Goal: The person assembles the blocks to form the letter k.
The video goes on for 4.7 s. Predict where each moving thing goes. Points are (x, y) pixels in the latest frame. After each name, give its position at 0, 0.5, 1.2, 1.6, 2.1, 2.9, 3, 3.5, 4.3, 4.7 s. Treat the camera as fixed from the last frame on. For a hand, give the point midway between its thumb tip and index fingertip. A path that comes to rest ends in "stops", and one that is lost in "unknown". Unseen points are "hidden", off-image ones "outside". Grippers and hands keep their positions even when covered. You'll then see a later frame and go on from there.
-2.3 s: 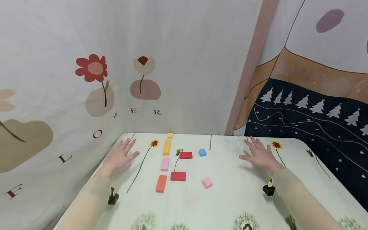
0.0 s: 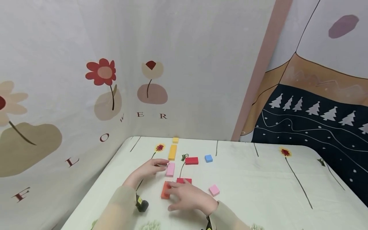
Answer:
right hand: (161, 203) (162, 198) (160, 196) (160, 192) (161, 188) (160, 187) (163, 179) (173, 152) (166, 150) (167, 148)

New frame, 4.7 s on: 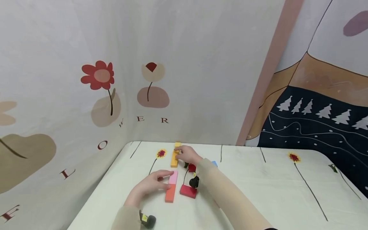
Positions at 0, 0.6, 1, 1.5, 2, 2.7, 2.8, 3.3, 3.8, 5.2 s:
right hand: (169, 154) (168, 157) (168, 159) (168, 161) (168, 161) (168, 161) (168, 161) (172, 152) (174, 146) (174, 149)

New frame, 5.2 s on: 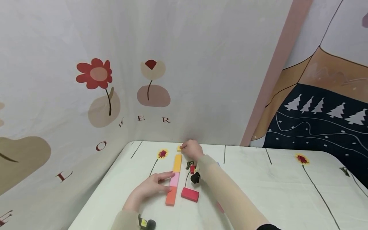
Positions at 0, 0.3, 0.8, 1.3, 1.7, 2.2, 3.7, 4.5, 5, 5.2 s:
right hand: (175, 149) (175, 152) (174, 153) (174, 154) (174, 154) (174, 154) (174, 154) (177, 170) (186, 185) (187, 190)

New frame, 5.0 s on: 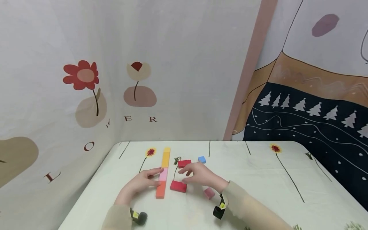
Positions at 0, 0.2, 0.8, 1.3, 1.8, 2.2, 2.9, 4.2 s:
right hand: (175, 178) (175, 182) (172, 187) (174, 189) (173, 187) (172, 187) (170, 184) (169, 183)

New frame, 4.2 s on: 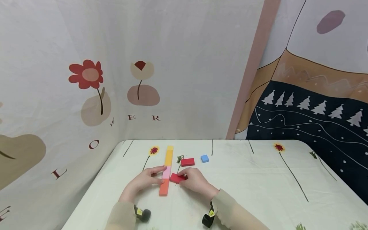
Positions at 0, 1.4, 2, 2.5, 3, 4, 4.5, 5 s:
right hand: (172, 181) (175, 179) (193, 182) (204, 188) (206, 191) (189, 164) (185, 162) (184, 162)

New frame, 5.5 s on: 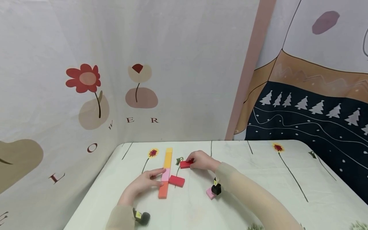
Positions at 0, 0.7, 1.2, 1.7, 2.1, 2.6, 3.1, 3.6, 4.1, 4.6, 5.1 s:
red rectangular block: (186, 164) (182, 167) (180, 170) stops
right hand: (183, 165) (179, 168) (176, 170) (175, 171) (174, 171) (173, 171) (173, 171) (179, 169) (192, 168) (198, 160) (198, 159)

